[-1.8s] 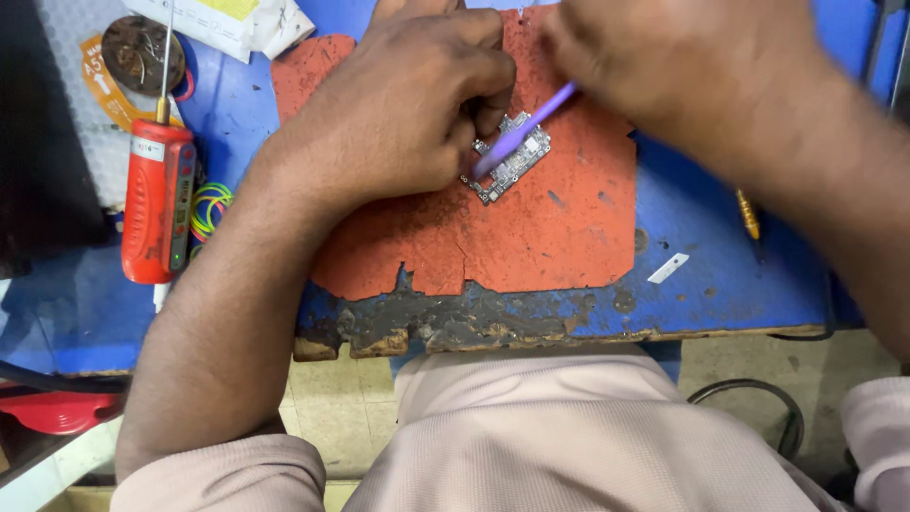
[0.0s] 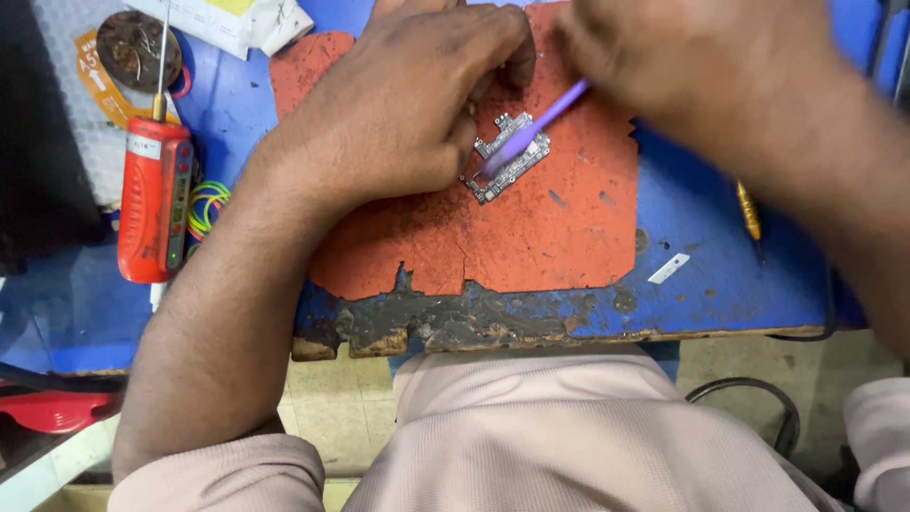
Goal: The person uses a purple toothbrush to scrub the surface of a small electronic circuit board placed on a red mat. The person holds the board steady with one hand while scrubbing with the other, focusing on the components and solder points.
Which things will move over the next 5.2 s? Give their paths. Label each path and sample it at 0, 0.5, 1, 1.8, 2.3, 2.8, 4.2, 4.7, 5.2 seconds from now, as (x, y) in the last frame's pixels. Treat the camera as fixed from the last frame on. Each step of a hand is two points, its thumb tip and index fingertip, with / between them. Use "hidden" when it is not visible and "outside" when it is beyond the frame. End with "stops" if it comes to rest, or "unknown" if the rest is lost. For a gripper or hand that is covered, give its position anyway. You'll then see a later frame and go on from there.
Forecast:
purple toothbrush: (547, 117) (549, 119) (558, 114) (549, 136) (548, 138) (547, 140) (556, 120) (542, 132) (569, 112)
right hand: (588, 39)/(617, 35) (588, 31)/(612, 17) (589, 38)/(621, 29) (607, 53)/(626, 39) unknown

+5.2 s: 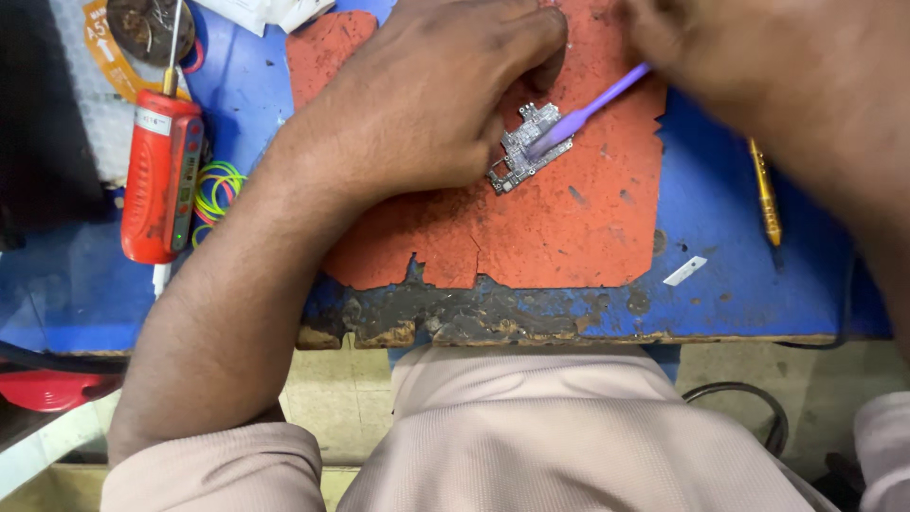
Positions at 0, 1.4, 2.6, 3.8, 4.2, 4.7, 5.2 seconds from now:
purple toothbrush: (594, 105) hidden (561, 135) (598, 89) (595, 90) (562, 136) (600, 93)

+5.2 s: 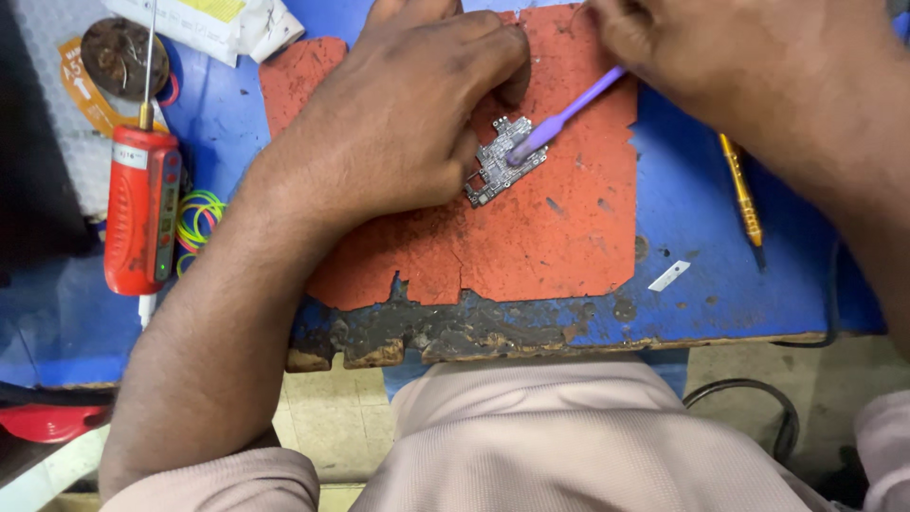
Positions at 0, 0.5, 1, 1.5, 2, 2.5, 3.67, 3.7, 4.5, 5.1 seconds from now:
purple toothbrush: (574, 108) (537, 140) (566, 99) (547, 120) (547, 126) (553, 115) (535, 139) (540, 132) (573, 100) (552, 114)
right hand: (574, 60)/(621, 60) (568, 47)/(630, 59) (594, 29)/(631, 41) (571, 44)/(619, 45) (572, 42)/(631, 46) (569, 28)/(631, 39) (564, 50)/(625, 60) (565, 47)/(625, 57) (566, 47)/(629, 51) (595, 42)/(632, 41)

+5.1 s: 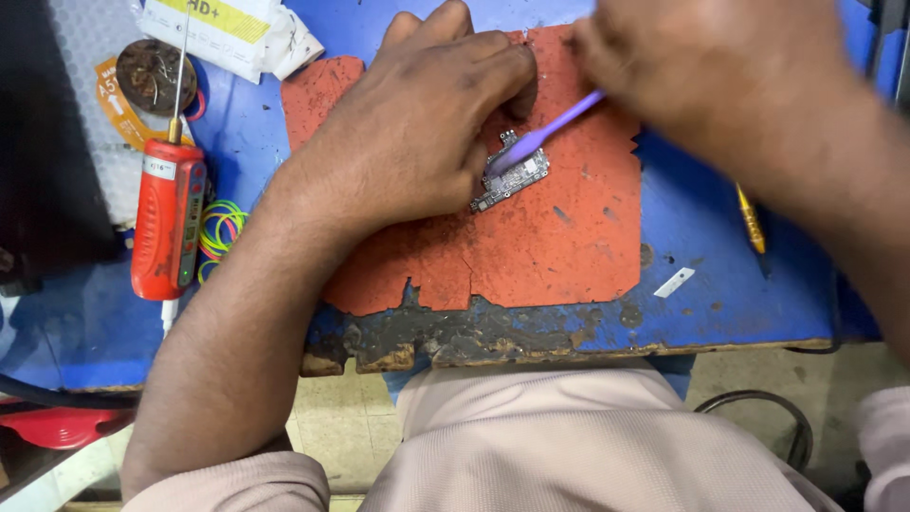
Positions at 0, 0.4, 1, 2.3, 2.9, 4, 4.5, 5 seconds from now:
purple toothbrush: (557, 124) (569, 110) (574, 117) (565, 116) (543, 147) (578, 111) (538, 152) (574, 125)
left hand: (483, 135)/(511, 113) (485, 136)/(507, 115) (489, 138)/(509, 113) (479, 137)/(502, 113) (485, 137)/(505, 110) (485, 132)/(500, 114) (458, 144)/(493, 116) (462, 144)/(498, 113)
right hand: (598, 56)/(634, 54) (586, 41)/(637, 54) (575, 74)/(626, 75) (615, 54)/(627, 32) (584, 70)/(626, 65) (597, 57)/(643, 56) (602, 62)/(636, 54) (595, 61)/(624, 57)

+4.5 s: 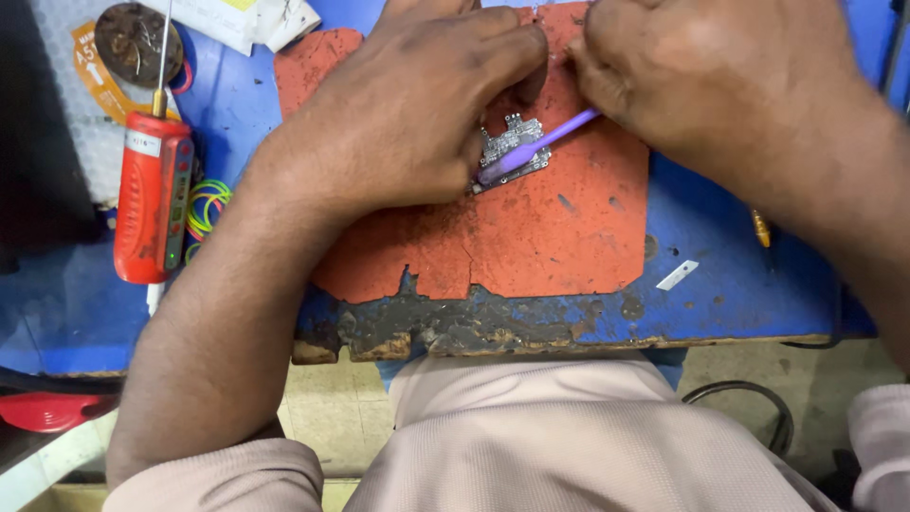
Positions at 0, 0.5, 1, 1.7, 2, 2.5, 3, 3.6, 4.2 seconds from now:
purple toothbrush: (550, 138) (590, 110) (549, 155) (548, 157) (541, 166) (579, 103) (549, 128) (565, 109) (575, 100)
right hand: (622, 44)/(658, 37) (617, 42)/(647, 39) (616, 58)/(642, 54) (591, 81)/(626, 73) (594, 78)/(622, 71) (609, 40)/(643, 46) (593, 45)/(629, 49) (592, 42)/(631, 54) (610, 39)/(643, 41)

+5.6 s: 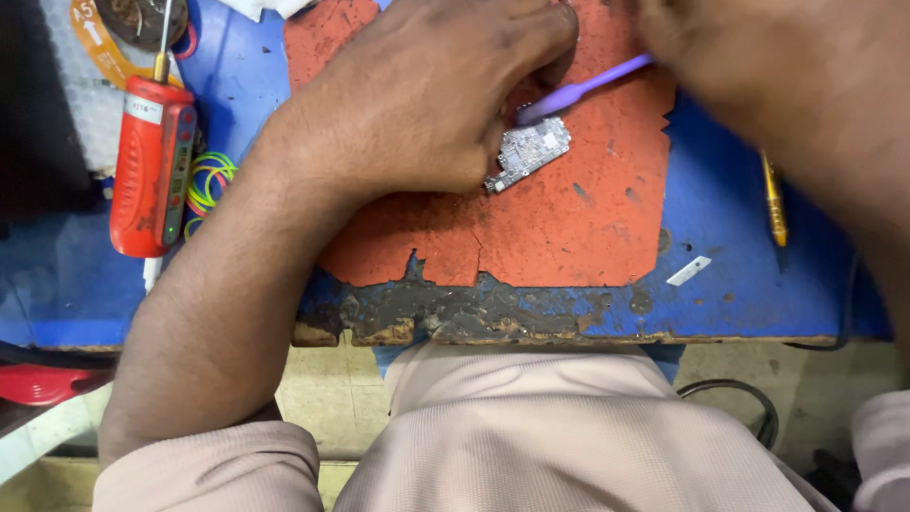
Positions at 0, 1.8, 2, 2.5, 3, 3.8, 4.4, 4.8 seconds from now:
purple toothbrush: (594, 82) (521, 58) (494, 104) (495, 80) (493, 82) (499, 105) (500, 106) (486, 84)
left hand: (490, 113)/(526, 81) (488, 43)/(487, 3) (490, 78)/(452, 52) (467, 63)/(451, 49) (472, 73)/(449, 57) (459, 83)/(446, 72) (456, 75)/(452, 63) (455, 65)/(443, 46)

